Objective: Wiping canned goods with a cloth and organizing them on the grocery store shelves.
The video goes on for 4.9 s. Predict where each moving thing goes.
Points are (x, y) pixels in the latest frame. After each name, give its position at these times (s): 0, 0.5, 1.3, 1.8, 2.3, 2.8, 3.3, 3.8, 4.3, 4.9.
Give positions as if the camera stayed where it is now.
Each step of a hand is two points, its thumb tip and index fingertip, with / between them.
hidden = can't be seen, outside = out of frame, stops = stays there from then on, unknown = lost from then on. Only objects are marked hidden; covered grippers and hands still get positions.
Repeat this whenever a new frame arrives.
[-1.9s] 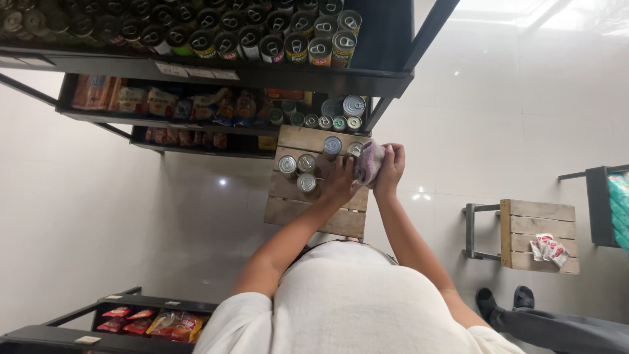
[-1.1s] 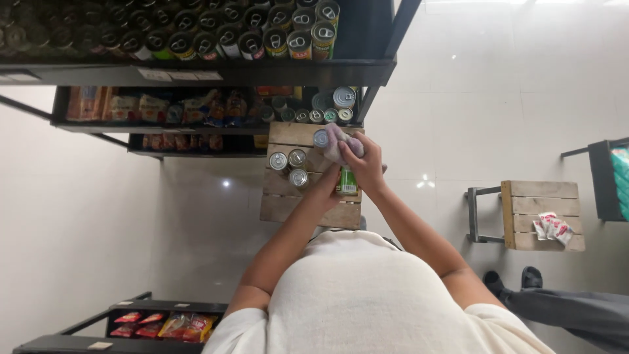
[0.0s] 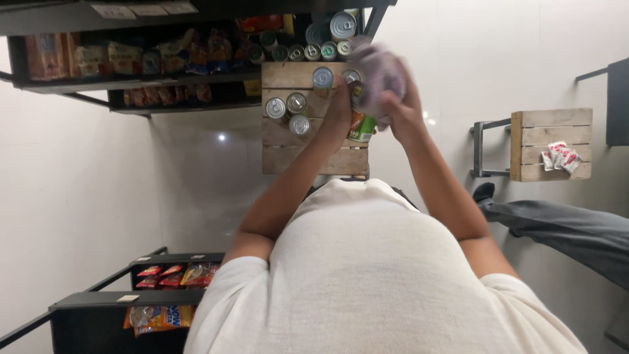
purple and white cloth: (378, 79) (353, 65) (330, 98) (341, 133) (341, 133) (341, 133) (341, 133) (341, 133) (334, 116) (332, 112)
green and orange labeled can: (361, 120) (339, 109) (264, 61) (297, 20) outside outside outside outside hidden hidden
left hand: (333, 79)/(362, 87) (350, 108)/(337, 96) (284, 60)/(263, 45) (319, 33)/outside outside outside outside (325, 17)/outside (311, 129)/(303, 105) (300, 134)/(270, 116)
right hand: (383, 97)/(384, 58) (352, 76)/(356, 67) (322, 113)/(335, 99) (341, 64)/(336, 54) outside outside outside outside (330, 147)/(326, 117) (342, 124)/(336, 95)

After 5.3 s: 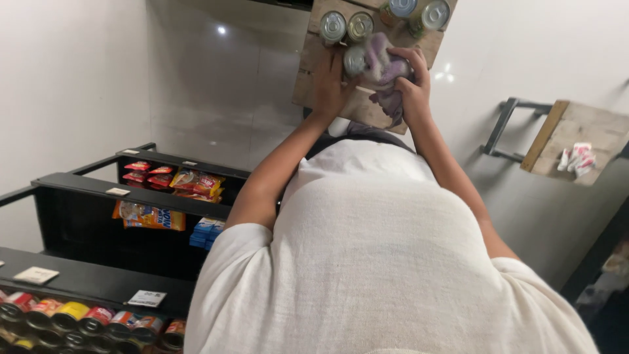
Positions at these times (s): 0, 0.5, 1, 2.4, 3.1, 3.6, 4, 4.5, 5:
purple and white cloth: (384, 74) (370, 74) (333, 200) (451, 63) (434, 35) (438, 54) (397, 76) (402, 74) (402, 74)
green and yellow labeled can: (355, 63) (381, 106) (361, 169) (407, 92) (434, 81) (377, 41) (397, 18) outside outside
left hand: (361, 81)/(349, 52) (377, 99)/(383, 78) (348, 169)/(353, 163) (405, 88)/(402, 77) (462, 83)/(437, 57) (387, 30)/(372, 22) (408, 18)/outside outside outside
right hand: (398, 90)/(389, 54) (379, 87)/(386, 77) (347, 195)/(322, 195) (445, 96)/(442, 54) (441, 33)/(432, 8) (445, 53)/(441, 28) (394, 54)/(405, 21) outside outside

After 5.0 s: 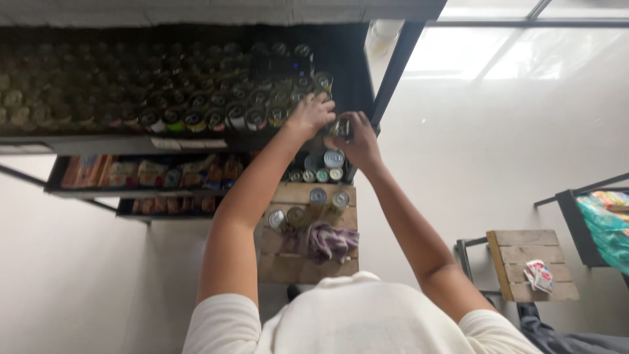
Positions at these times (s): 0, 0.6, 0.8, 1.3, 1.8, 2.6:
green and yellow labeled can: (340, 131) (324, 109) (317, 106) (314, 107) (313, 125) hidden
left hand: (314, 122)/(327, 120) (315, 107)/(317, 94) (308, 114)/(307, 110) (311, 122)/(306, 92) (308, 134)/(306, 116) (296, 232)/(274, 210)
right hand: (329, 141)/(339, 119) (318, 121)/(324, 95) (311, 119)/(316, 92) (310, 112)/(315, 88) (317, 120)/(319, 99) (315, 261)/(309, 240)

